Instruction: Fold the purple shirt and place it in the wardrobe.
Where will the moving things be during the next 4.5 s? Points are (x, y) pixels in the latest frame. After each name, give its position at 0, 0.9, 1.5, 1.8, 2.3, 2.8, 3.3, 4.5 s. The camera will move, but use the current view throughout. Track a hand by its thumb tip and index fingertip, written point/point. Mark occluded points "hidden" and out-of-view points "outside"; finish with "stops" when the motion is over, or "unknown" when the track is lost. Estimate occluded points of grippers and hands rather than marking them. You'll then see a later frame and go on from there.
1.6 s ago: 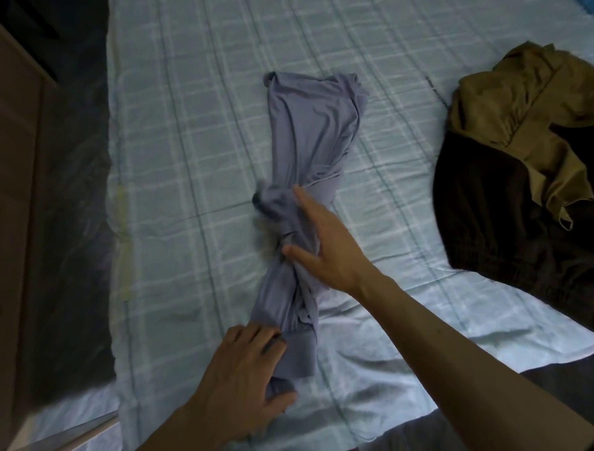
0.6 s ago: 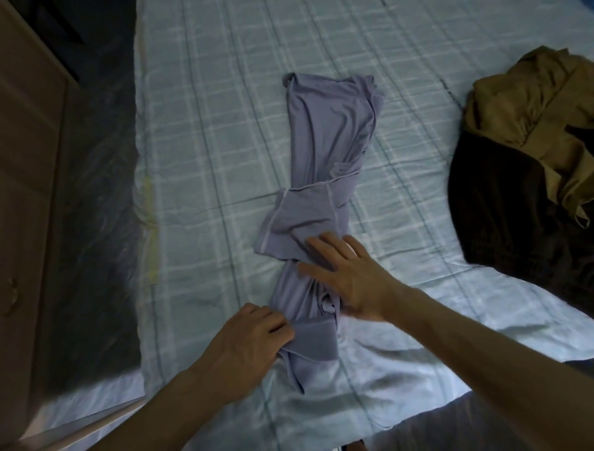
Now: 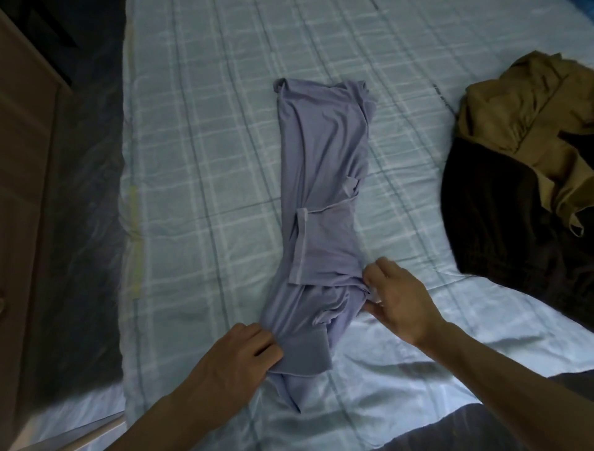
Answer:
purple shirt: (322, 231) (338, 240) (344, 148) (343, 125) (331, 144) (336, 138) (333, 150) (335, 156)
left hand: (263, 357)/(269, 365) (317, 375)/(300, 374) (318, 99)/(313, 94) (299, 49)/(293, 49) (306, 118)/(301, 119) (325, 121)/(320, 125) (319, 124)/(310, 151) (307, 114)/(306, 119)
right hand: (358, 305)/(369, 284) (382, 328)/(357, 325) (382, 175)/(397, 188) (368, 106)/(383, 118) (353, 117)/(370, 109) (351, 122)/(356, 127) (354, 126)/(356, 142) (356, 118)/(359, 141)

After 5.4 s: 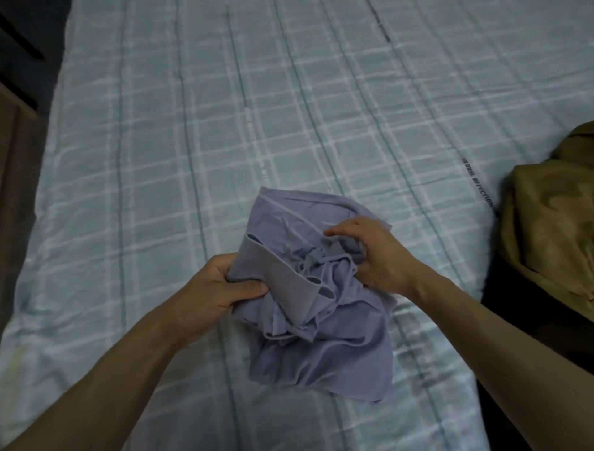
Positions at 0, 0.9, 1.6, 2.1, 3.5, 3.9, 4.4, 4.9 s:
purple shirt: (317, 298) (314, 287) (318, 292) (314, 274) (326, 360) (309, 317) (308, 307) (303, 313)
left hand: (276, 295)/(278, 272) (274, 233)/(277, 221) (293, 243)/(259, 219) (312, 305)/(310, 270) (287, 349)/(274, 360) (243, 284)/(232, 263) (305, 330)/(293, 281) (276, 300)/(248, 262)
right hand: (340, 267)/(327, 238) (332, 172)/(317, 164) (340, 249)/(344, 248) (316, 307)/(321, 264) (371, 348)/(369, 332) (365, 287)/(366, 262) (323, 318)/(329, 270) (343, 289)/(343, 261)

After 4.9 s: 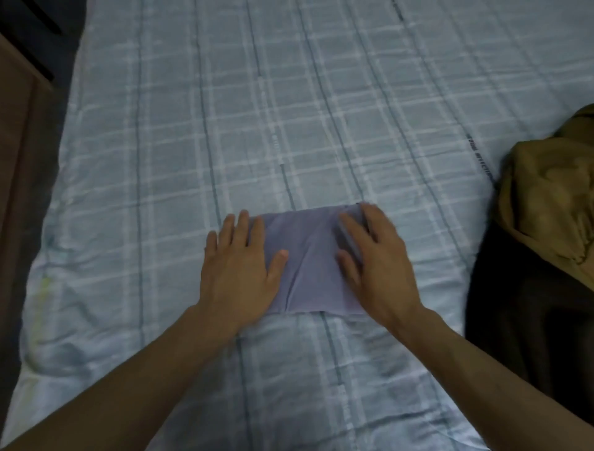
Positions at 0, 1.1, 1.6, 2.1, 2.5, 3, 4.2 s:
purple shirt: (306, 260) (310, 251) (225, 312) hidden hidden hidden hidden
left hand: (283, 245)/(257, 214) (277, 287)/(292, 260) (87, 411)/(121, 349) unknown
right hand: (344, 239)/(346, 215) (339, 281)/(325, 251) (297, 355)/(242, 290) unknown

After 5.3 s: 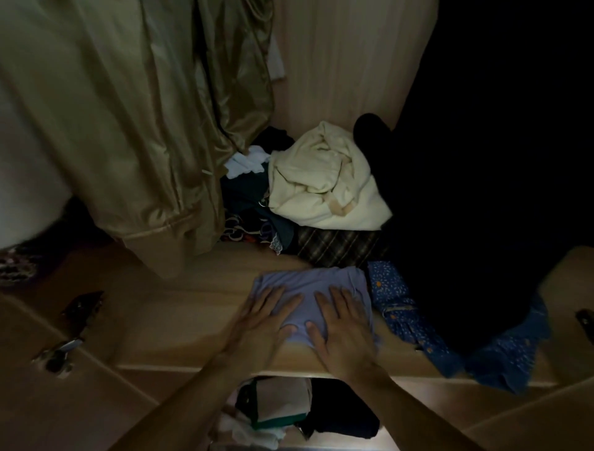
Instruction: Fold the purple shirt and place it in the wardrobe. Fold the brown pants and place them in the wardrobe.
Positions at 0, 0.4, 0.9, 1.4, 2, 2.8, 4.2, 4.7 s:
left hand: (292, 319)/(296, 290) (294, 325)/(292, 291) (290, 358)/(285, 314) outside unknown
right hand: (310, 319)/(320, 297) (310, 322)/(319, 291) (360, 396)/(376, 359) outside unknown

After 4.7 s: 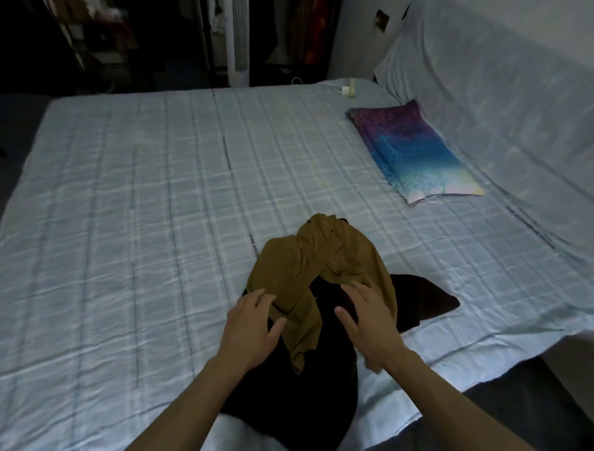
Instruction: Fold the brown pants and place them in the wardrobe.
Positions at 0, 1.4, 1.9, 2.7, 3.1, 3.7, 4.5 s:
brown pants: (316, 260) (313, 248) (312, 262) (321, 356) outside hidden hidden
left hand: (284, 316)/(274, 295) (276, 279)/(282, 269) (258, 239)/(262, 235) (176, 244)/(212, 216) outside unknown
right hand: (338, 303)/(342, 287) (314, 262)/(313, 260) (284, 255)/(291, 242) (387, 239)/(380, 225) (410, 349)/(407, 337) unknown

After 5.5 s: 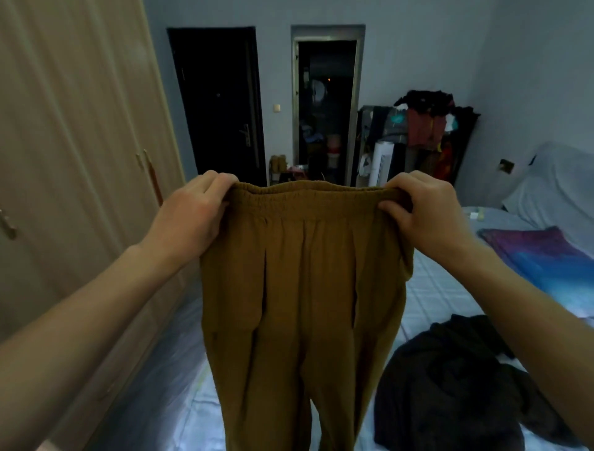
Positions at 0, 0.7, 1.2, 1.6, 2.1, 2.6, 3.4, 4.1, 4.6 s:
brown pants: (304, 353) (317, 348) (311, 342) (308, 359) (307, 390) (306, 401) (306, 401) (293, 386) (295, 383)
left hand: (223, 202)/(235, 182) (263, 215)/(269, 202) (268, 214)/(272, 208) (276, 250)/(280, 247) (279, 284)/(282, 278) (292, 296)/(289, 287) (295, 360)/(291, 346) (301, 449)/(294, 426) outside/(310, 434)
right hand: (382, 201)/(386, 193) (363, 214)/(360, 209) (339, 215)/(337, 213) (331, 247)/(328, 247) (326, 281)/(328, 278) (312, 295)/(317, 286) (321, 357)/(324, 343) (323, 437)/(334, 422) (344, 429)/(340, 429)

